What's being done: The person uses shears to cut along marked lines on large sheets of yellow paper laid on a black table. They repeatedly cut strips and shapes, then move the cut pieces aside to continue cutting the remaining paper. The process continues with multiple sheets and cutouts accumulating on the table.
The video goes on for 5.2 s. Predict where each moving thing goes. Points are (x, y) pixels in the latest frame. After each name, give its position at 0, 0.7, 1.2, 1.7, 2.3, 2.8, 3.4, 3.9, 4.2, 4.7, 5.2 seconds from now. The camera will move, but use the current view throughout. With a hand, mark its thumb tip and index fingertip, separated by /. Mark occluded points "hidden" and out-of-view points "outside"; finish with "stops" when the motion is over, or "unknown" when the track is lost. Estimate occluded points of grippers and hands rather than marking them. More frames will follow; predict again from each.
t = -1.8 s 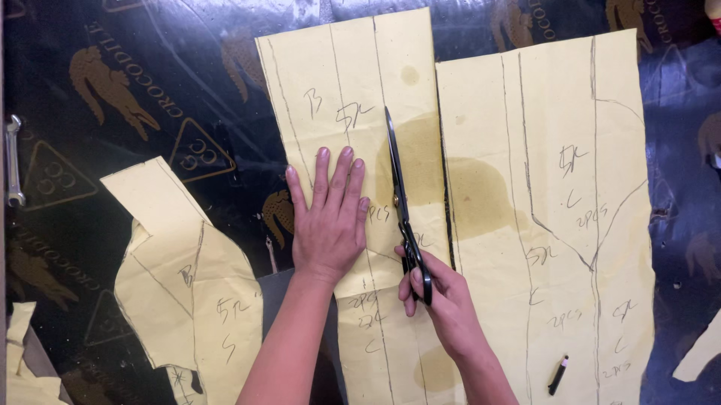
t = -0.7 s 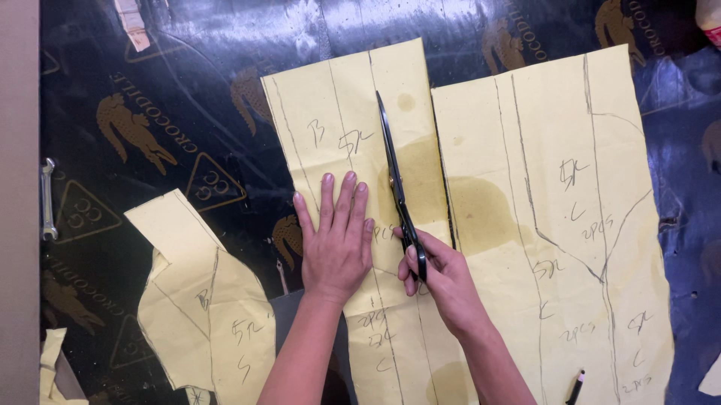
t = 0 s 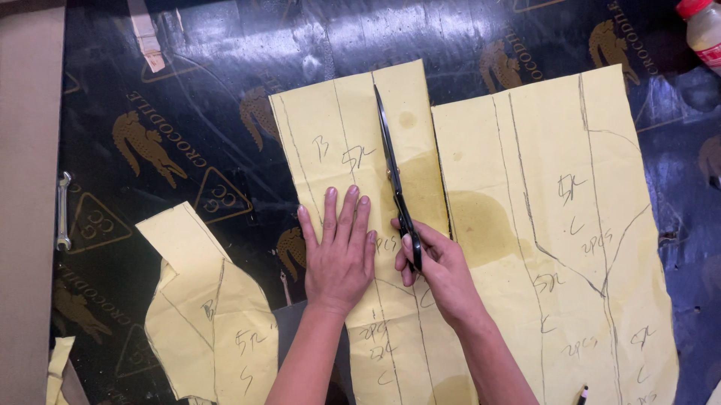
black tailor's shears: (397, 187) (458, 231) (557, 326) (550, 340) (550, 340) (550, 340) (550, 340) (550, 340) (550, 340) (550, 340) (538, 314)
short black pencil: (582, 396) (582, 396) (582, 396) (582, 396) (582, 396) (582, 396) (582, 396) (588, 374) (640, 365) (651, 351) (651, 351)
stained yellow paper strip: (422, 208) (422, 208) (422, 208) (493, 380) outside outside outside outside hidden hidden hidden
long yellow paper pattern piece: (353, 253) (353, 253) (378, 305) (365, 323) (365, 323) (365, 323) (365, 323) (365, 323) (365, 323) (372, 339) (372, 341)
left hand: (373, 233)/(364, 198) (373, 230)/(366, 198) (398, 260)/(381, 214) (495, 400)/(482, 404) outside outside outside outside unknown
right hand: (405, 238)/(392, 224) (460, 307)/(449, 284) (541, 384)/(564, 364) outside outside outside outside (606, 399)/(613, 373) (687, 363)/(694, 343) (540, 403)/(565, 370) (526, 384)/(550, 368)

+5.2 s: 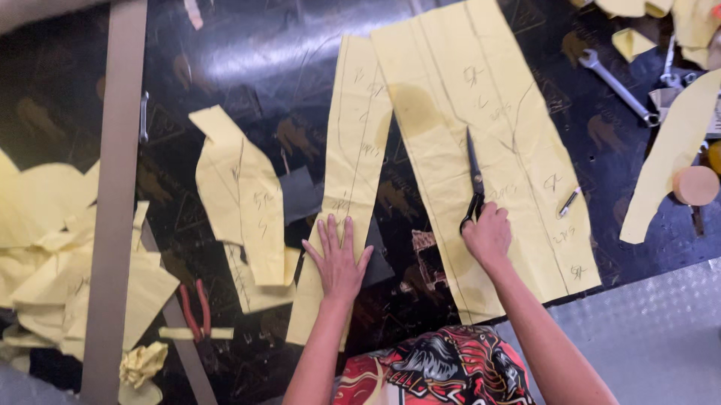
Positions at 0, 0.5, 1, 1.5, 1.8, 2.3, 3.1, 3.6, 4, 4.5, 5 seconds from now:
black tailor's shears: (475, 180) (478, 196) (417, 265) (407, 252) (403, 249) (403, 246) (404, 248) (398, 243) (399, 241) (395, 237) (387, 227)
long yellow paper pattern piece: (348, 197) (343, 218) (341, 207) (332, 199) stops
left hand: (371, 248)/(347, 218) (356, 288)/(340, 266) (357, 213)/(342, 188) (356, 211)/(342, 187) (356, 210)/(341, 186) (355, 210)/(341, 186) stops
right hand: (469, 226)/(486, 213) (474, 236)/(469, 233) (438, 295)/(425, 289) (426, 283)/(416, 275) (423, 283)/(414, 273) (422, 279)/(413, 269) (424, 280)/(416, 271) (418, 274)/(410, 266) (417, 272)/(408, 265) (414, 270)/(407, 263) (407, 262)/(399, 254)

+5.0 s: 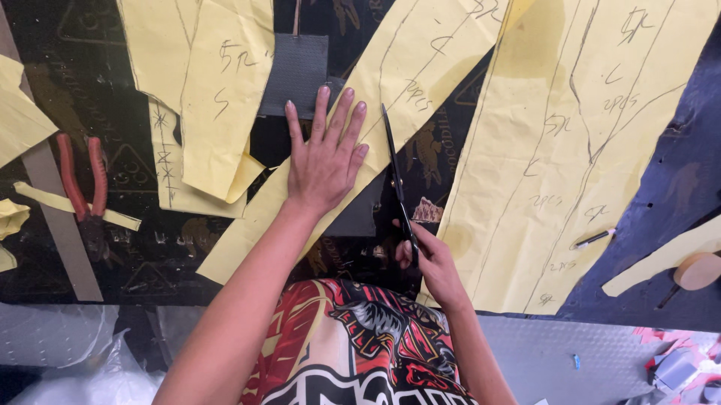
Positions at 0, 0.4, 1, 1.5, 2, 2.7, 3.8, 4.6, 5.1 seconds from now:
black tailor's shears: (399, 186) (394, 176) (384, 173) (381, 166) (476, 229) (543, 177) (543, 177) (543, 177) (549, 169)
long yellow paper pattern piece: (344, 124) (344, 124) (344, 124) (344, 124) (367, 128) (341, 177) outside outside outside
left hand: (365, 145)/(363, 102) (363, 144)/(360, 99) (363, 144)/(356, 98) (360, 146)/(354, 99) (345, 235)/(320, 192) (238, 304)/(228, 270) unknown
right hand: (405, 243)/(396, 224) (397, 234)/(390, 215) (380, 221)/(373, 203) (369, 216)/(363, 198) (478, 287)/(470, 262) (501, 219)/(536, 169) (370, 148)/(412, 72) (493, 216)/(524, 195) (528, 218)/(550, 206)

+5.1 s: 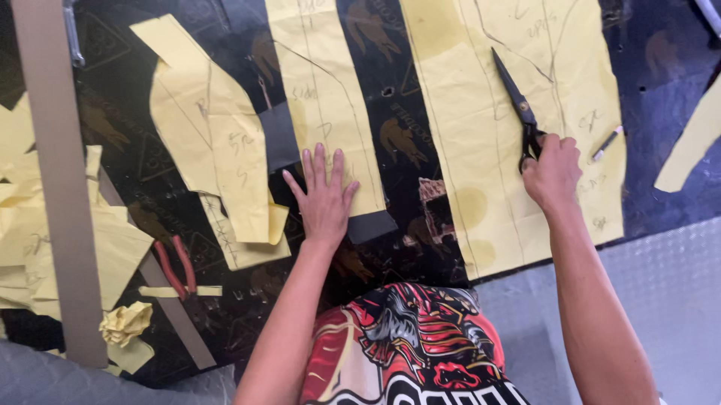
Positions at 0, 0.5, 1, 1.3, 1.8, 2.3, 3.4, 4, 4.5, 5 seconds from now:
black tailor's shears: (526, 114) (463, 218) (430, 269) (429, 267) (421, 258) (420, 253) (414, 222) (411, 206) (407, 193) (404, 179)
long yellow paper pattern piece: (309, 34) (303, 37) (347, 102) stops
left hand: (355, 182)/(337, 151) (362, 172)/(343, 142) (383, 173)/(372, 143) (382, 172)/(376, 143) (382, 174)/(375, 145) (382, 174)/(375, 144) (376, 172)/(366, 141) stops
right hand: (530, 162)/(543, 142) (470, 263)/(456, 252) (447, 312)/(431, 301) (450, 314)/(430, 302) (432, 303)/(420, 287) (430, 296)/(419, 281) (425, 268)/(415, 255) (423, 251)/(414, 239) (420, 236)/(411, 226) (418, 222)/(409, 213)

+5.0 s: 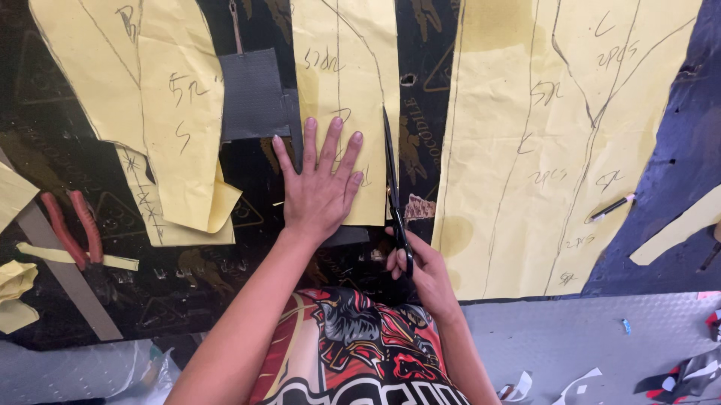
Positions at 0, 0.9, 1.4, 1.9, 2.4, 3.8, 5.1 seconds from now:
black tailor's shears: (394, 197) (401, 170) (410, 154) (419, 135) (423, 127) (498, 113) (498, 113)
long yellow paper pattern piece: (345, 51) (345, 51) (345, 51) (345, 51) (345, 51) outside outside
short curved yellow paper piece: hidden hidden hidden hidden hidden (334, 203) (332, 265)
stack of yellow sleeve-shaped paper patterns: (137, 77) (137, 77) (137, 77) (137, 77) (137, 77) (137, 77) (145, 90)
left hand: (359, 174)/(359, 134) (359, 174)/(359, 134) (361, 173)/(359, 133) (362, 173)/(361, 133) (361, 173)/(360, 133) (355, 225)/(325, 162) (144, 190)/(119, 157)
right hand: (396, 251)/(387, 231) (410, 225)/(400, 207) (428, 209)/(415, 193) (447, 192)/(434, 177) (460, 181)/(443, 162) (386, 109)/(392, 58) (342, 290)/(345, 267)

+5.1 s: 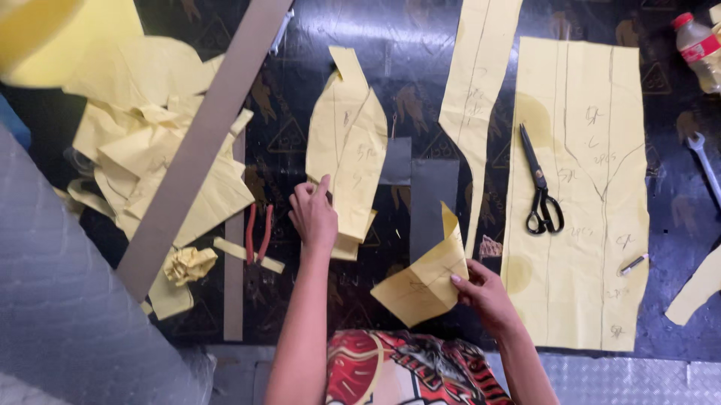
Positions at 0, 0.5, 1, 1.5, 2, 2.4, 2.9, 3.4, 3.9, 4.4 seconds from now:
long yellow paper pattern piece: (471, 101) (471, 101) (471, 101) (471, 101) (471, 101) (459, 101) (452, 131) (475, 318) (527, 309) (398, 182)
short curved yellow paper piece: (428, 279) (416, 252) (364, 179) (361, 160) (353, 132) (351, 134) stops
stack of yellow sleeve-shaped paper patterns: (347, 146) (356, 140) (349, 135) (369, 136) (363, 115) (360, 117) (353, 119) stops
left hand: (328, 199)/(323, 178) (330, 181)/(311, 145) (267, 166)/(260, 148) (373, 124)/(349, 80) (350, 92)/(332, 40) (390, 159)/(384, 129) (374, 185)/(370, 163) (457, 294)/(492, 286) (483, 331)/(498, 295) (385, 238)/(363, 206)
right hand: (452, 276)/(448, 267) (433, 253)/(434, 233) (383, 157)/(411, 134) (378, 151)/(399, 130) (426, 164)/(450, 140) (455, 188)/(468, 165) (458, 220)/(458, 216) (574, 366)/(562, 345) (703, 240)/(698, 227) (420, 67)/(400, 37)

